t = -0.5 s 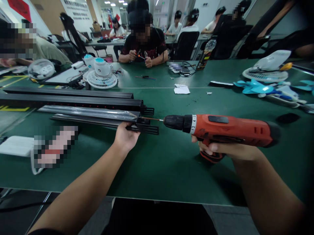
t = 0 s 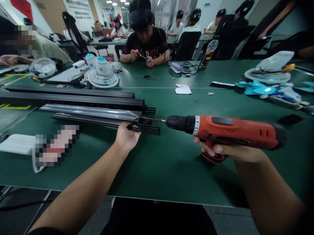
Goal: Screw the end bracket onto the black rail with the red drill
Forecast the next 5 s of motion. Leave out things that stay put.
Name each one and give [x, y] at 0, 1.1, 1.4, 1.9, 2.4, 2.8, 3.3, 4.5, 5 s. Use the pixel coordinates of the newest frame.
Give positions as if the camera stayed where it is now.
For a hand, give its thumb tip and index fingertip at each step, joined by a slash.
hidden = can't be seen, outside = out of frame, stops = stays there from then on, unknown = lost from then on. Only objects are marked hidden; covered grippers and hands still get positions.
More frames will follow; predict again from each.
red cordless drill: [225, 131] [229, 132] [230, 131] [230, 132] [231, 133] [230, 133] [230, 135] [227, 139] [224, 139]
black rail with end bracket: [99, 117] [100, 116] [100, 116] [102, 115] [102, 115] [102, 115] stops
left hand: [133, 121]/[131, 117] [137, 119]/[135, 112] [140, 118]/[137, 114] [141, 117]/[139, 115] [141, 116]/[139, 112] [142, 116]/[141, 116] [142, 117]/[140, 116] [146, 118]/[139, 118] [148, 118]/[136, 112]
right hand: [212, 147]/[196, 139] [217, 148]/[201, 138] [217, 148]/[201, 139] [218, 149]/[202, 137] [221, 152]/[202, 143] [221, 153]/[201, 144] [219, 153]/[201, 144] [212, 154]/[203, 149] [207, 155]/[210, 158]

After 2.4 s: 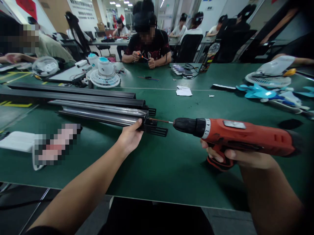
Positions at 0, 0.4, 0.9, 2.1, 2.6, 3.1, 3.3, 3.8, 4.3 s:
red cordless drill: [235, 136] [235, 137] [235, 138] [232, 142] [228, 142] [231, 142] [231, 142] [230, 139] [224, 134]
left hand: [143, 116]/[141, 112] [144, 117]/[143, 117] [144, 118]/[142, 117] [148, 118]/[141, 118] [150, 119]/[138, 112] [151, 120]/[138, 115] [152, 121]/[137, 116] stops
right hand: [225, 156]/[205, 145] [225, 157]/[204, 147] [223, 156]/[204, 146] [215, 157]/[206, 152] [210, 157]/[214, 161] [218, 158]/[205, 149] [218, 157]/[207, 150] [221, 155]/[205, 147] [223, 143]/[205, 137]

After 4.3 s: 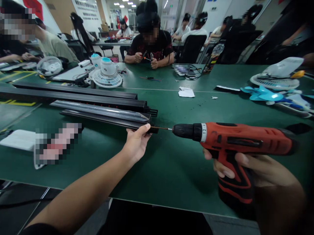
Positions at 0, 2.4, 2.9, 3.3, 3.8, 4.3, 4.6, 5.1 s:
red cordless drill: [231, 144] [227, 165] [227, 165] [227, 165] [227, 163] [207, 153] [208, 149] [210, 147]
black rail with end bracket: [104, 116] [99, 114] [98, 113] [97, 114] [97, 114] [97, 118] stops
left hand: [152, 124]/[137, 121] [147, 125]/[135, 116] [150, 125]/[134, 111] [148, 125]/[134, 112] [148, 126]/[135, 114] [144, 131]/[138, 127] [144, 133]/[137, 125] [143, 135]/[137, 130]
right hand: [230, 153]/[209, 144] [222, 172]/[209, 178] unknown

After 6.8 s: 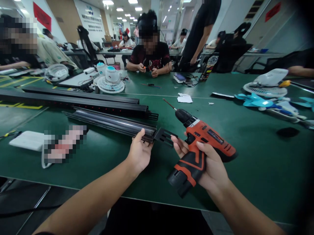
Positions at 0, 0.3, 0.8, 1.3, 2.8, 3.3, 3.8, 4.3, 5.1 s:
red cordless drill: [200, 139] [200, 138] [200, 133] [193, 136] [188, 133] stops
right hand: [192, 140]/[187, 135] [191, 138]/[187, 135] [192, 133]/[186, 130] [185, 139]/[178, 129] [179, 134]/[179, 130] [179, 134]/[179, 129] [179, 134]/[179, 128] stops

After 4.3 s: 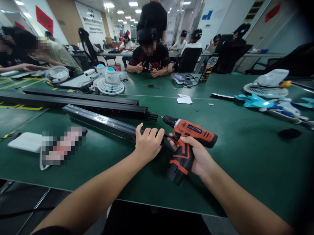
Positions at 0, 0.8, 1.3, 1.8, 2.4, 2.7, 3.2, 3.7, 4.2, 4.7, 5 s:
left hand: [157, 141]/[163, 132] [141, 139]/[131, 119] [138, 146]/[147, 132] [141, 146]/[150, 132] [149, 143]/[150, 134] [148, 143]/[149, 134] [149, 143]/[151, 135] [144, 141]/[149, 144] [149, 149]/[145, 146] [131, 138]/[129, 122] [131, 141]/[104, 122]

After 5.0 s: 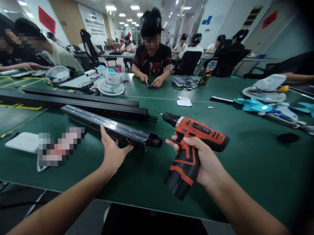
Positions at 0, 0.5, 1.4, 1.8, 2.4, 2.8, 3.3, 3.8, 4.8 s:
red cordless drill: [190, 135] [191, 136] [190, 136] [208, 133] [222, 139] [219, 141] [219, 143] [226, 132] [216, 137]
black rail with end bracket: [109, 125] [110, 126] [113, 122] [113, 121] [112, 120] [112, 119] [111, 120] stops
left hand: [131, 143]/[105, 123] [124, 129]/[133, 133] [127, 124]/[135, 121] [129, 122]/[138, 123] [128, 118]/[136, 118] [127, 117]/[137, 117] [127, 118]/[137, 118] [124, 116]/[134, 114] [122, 116]/[132, 113]
right hand: [178, 137]/[175, 134] [178, 138]/[175, 136] [178, 140]/[176, 137] [204, 136]/[193, 135] [211, 148]/[200, 140] [203, 148]/[195, 140] [199, 149]/[197, 145] [211, 144]/[204, 132] [215, 151]/[200, 128]

